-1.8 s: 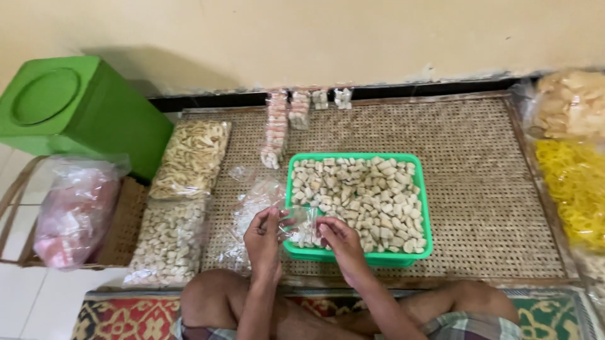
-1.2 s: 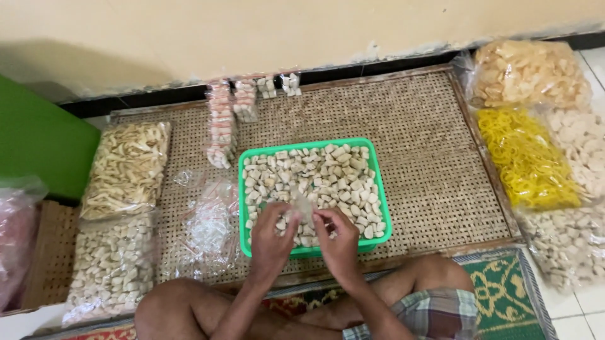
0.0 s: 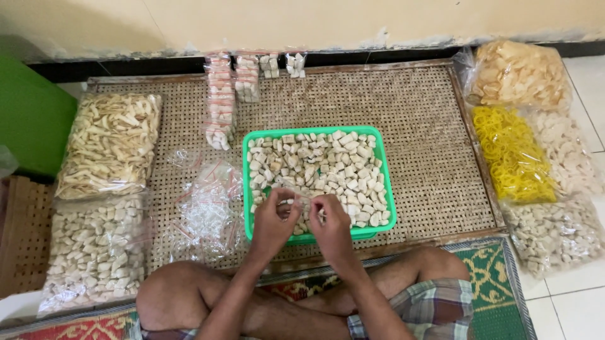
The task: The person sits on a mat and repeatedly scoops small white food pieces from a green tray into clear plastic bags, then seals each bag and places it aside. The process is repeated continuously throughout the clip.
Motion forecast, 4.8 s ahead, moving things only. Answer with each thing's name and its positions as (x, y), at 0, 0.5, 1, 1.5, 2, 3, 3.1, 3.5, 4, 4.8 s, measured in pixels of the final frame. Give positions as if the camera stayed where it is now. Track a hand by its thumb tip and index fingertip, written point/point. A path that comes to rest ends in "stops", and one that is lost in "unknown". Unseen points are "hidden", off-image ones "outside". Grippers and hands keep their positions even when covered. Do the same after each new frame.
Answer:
small clear zip bag: (301, 205) (296, 194) (310, 206) (312, 204) (311, 207) (289, 189) (288, 188) (304, 192) (317, 196) (327, 185)
left hand: (298, 202)/(294, 191) (307, 204)/(304, 207) (301, 202)/(303, 191) (292, 197)/(304, 178) (282, 191)/(297, 192) (309, 195)/(289, 181) (309, 195)/(288, 174) (325, 201)/(302, 184) (334, 205)/(314, 187) (305, 183)/(316, 182)
right hand: (311, 205)/(310, 205) (309, 205)/(304, 191) (331, 217)/(323, 203) (326, 221)/(323, 193) (322, 219)/(316, 194) (346, 178)/(343, 169) (341, 175)/(344, 171) (334, 175)/(341, 173) (323, 199)/(325, 196) (344, 199)/(336, 189)

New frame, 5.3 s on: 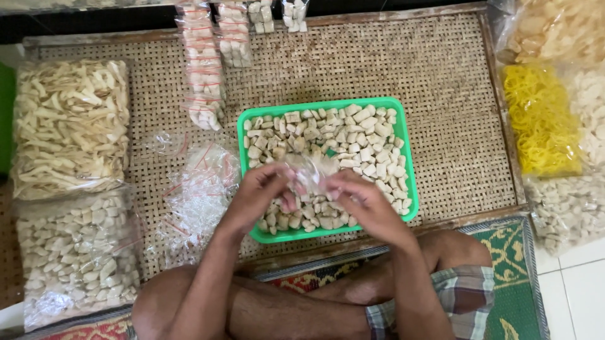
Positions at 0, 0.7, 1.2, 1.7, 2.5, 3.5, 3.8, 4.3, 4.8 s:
small clear zip bag: (310, 174) (265, 137) (259, 137) (260, 138) (284, 158) (296, 170) (297, 175) (298, 180) (295, 180)
small white food piece: (293, 173) (254, 156) (245, 154) (244, 156) (267, 168) (280, 180) (279, 181) hidden hidden
small white food piece: hidden hidden hidden hidden (328, 163) (309, 169) (300, 171) (289, 176) (285, 178)
left hand: (290, 173)/(299, 174) (248, 150)/(256, 145) (236, 145)/(249, 145) (236, 144)/(251, 144) (267, 157)/(272, 158) (300, 182)/(307, 168) (304, 183)/(303, 170) (293, 170)/(306, 181) (286, 162)/(300, 185)
right hand: (334, 197)/(316, 184) (297, 192)/(294, 183) (272, 175)/(273, 165) (297, 184)/(287, 174) (331, 169)/(334, 157) (314, 179)/(313, 168) (310, 182)/(309, 180) (308, 180)/(296, 178) (307, 187)/(291, 178)

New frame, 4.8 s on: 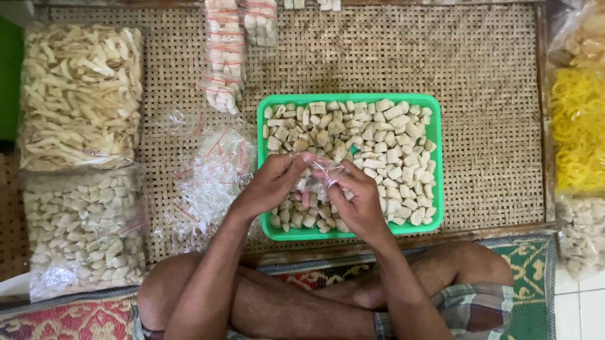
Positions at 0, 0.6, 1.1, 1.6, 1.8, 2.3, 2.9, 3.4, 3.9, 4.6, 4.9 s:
small clear zip bag: (316, 175) (317, 163) (292, 137) (281, 133) (285, 133) (300, 150) (317, 161) (315, 160) (316, 162) (316, 171) (323, 170)
small white food piece: (305, 172) (300, 156) (269, 135) hidden hidden hidden hidden hidden (291, 154) (296, 164) hidden
small white food piece: hidden hidden hidden hidden hidden (346, 165) (373, 163) (364, 174) (346, 172) (322, 166) (325, 160)
left hand: (308, 156)/(320, 181) (310, 164)/(319, 155) (278, 133)/(291, 131) (255, 124)/(276, 130) (258, 124)/(282, 129) (271, 128)/(299, 132) (299, 145)/(312, 146) (296, 143)/(309, 148) (309, 153)/(316, 149) (324, 170)/(325, 154) (315, 160)/(330, 161)
right hand: (327, 184)/(311, 172) (328, 176)/(312, 176) (358, 160)/(348, 147) (302, 183)/(296, 177) (289, 184)/(288, 179) (353, 168)/(354, 156) (384, 164)/(380, 159) (374, 178)/(374, 160) (355, 178)/(353, 168) (328, 173)/(327, 161) (336, 166)/(332, 157)

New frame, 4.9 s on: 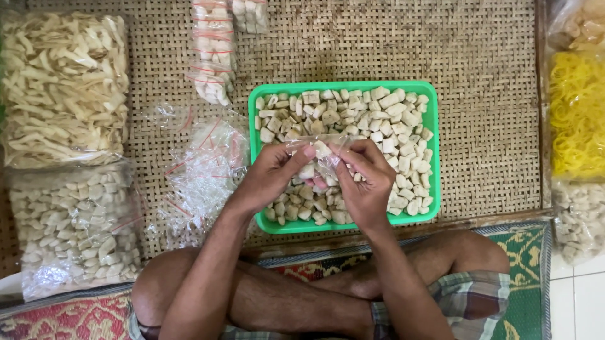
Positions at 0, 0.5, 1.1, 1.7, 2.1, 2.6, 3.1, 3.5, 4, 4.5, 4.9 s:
small clear zip bag: (320, 160) (325, 159) (316, 164) (313, 161) (287, 133) (286, 137) (312, 157) (315, 164) (314, 169) (317, 173) (321, 175)
small white food piece: hidden hidden hidden (295, 170) (272, 149) (271, 151) (295, 167) hidden hidden hidden hidden
small white food piece: (321, 149) (323, 147) (299, 151) (294, 142) (261, 122) (264, 122) (287, 141) (293, 151) (299, 150) (301, 153) (305, 155)
small white food piece: hidden hidden hidden hidden hidden hidden (331, 156) (319, 165) (312, 176) (315, 183) (314, 188)
left hand: (311, 149)/(327, 150) (325, 158)/(334, 147) (316, 157)/(329, 143) (306, 147)/(316, 144) (269, 123)/(284, 125) (249, 121)/(280, 126) (296, 144)/(307, 142) (314, 159)/(324, 153) (315, 158)/(321, 149) (313, 161)/(325, 160) (316, 160)/(329, 158)
right hand: (333, 155)/(329, 145) (339, 151)/(337, 147) (330, 167)/(316, 158) (326, 162)/(309, 154) (319, 171)/(307, 163) (300, 169)/(301, 163) (340, 166)/(338, 150) (333, 169)/(327, 158) (320, 181)/(313, 165) (329, 186)/(323, 179) (334, 191)/(325, 194)

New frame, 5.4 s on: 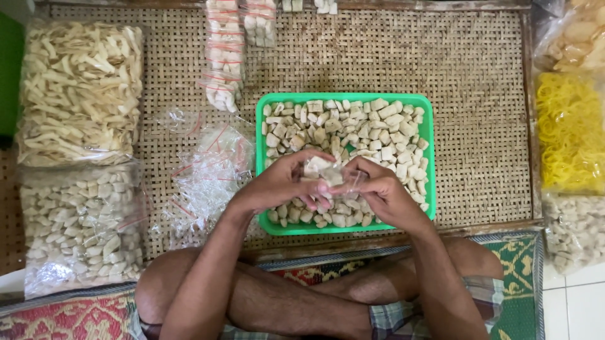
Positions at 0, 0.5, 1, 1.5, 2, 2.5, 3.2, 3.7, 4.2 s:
small clear zip bag: (333, 176) (298, 142) (291, 138) (295, 138) (303, 149) (312, 162) (316, 174) (318, 176) (299, 148)
small white food piece: (332, 177) (303, 155) (295, 150) (296, 149) (300, 161) (308, 173) hidden hidden hidden
small white food piece: hidden hidden hidden hidden hidden (360, 162) (322, 174) (324, 172) hidden
left hand: (327, 186)/(337, 162) (299, 156)/(302, 148) (291, 147)/(291, 143) (283, 135)/(290, 136) (282, 139)/(296, 153) (297, 149)/(313, 160) (313, 167)/(324, 176) (317, 171)/(325, 160) (294, 144)/(300, 143)
right hand: (350, 184)/(331, 193) (348, 175)/(339, 165) (310, 204)/(311, 195) (300, 188)/(292, 178) (290, 171)/(289, 171) (365, 171)/(364, 155) (337, 182)/(332, 177) (337, 182)/(322, 173) (313, 195)/(305, 190)

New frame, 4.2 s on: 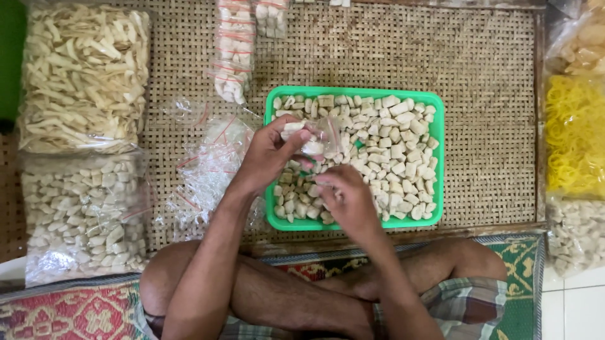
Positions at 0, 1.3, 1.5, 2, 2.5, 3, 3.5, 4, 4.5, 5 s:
small clear zip bag: (313, 138) (319, 151) (319, 150) (331, 162) (331, 165) (332, 164) (331, 162) (324, 155) (315, 149) (306, 149)
small white food piece: hidden hidden hidden (353, 162) (342, 159) (339, 160) (332, 154) (324, 145) (312, 140) (304, 140)
left hand: (309, 133)/(314, 132) (319, 141)/(331, 144) (316, 144)/(325, 141) (320, 158)/(330, 158) (337, 156)/(344, 155) (333, 152)/(338, 164) (334, 164)/(336, 154) (325, 157)/(326, 145) (318, 147)/(320, 136) (311, 148)/(309, 145)
right hand: (322, 186)/(314, 181) (284, 204)/(283, 203) (291, 204)/(285, 196) (360, 167)/(365, 155) (348, 168)/(349, 157) (354, 167)/(347, 157) (353, 170)/(343, 155) (342, 174)/(345, 146) (312, 217)/(306, 214) (318, 200)/(317, 190)

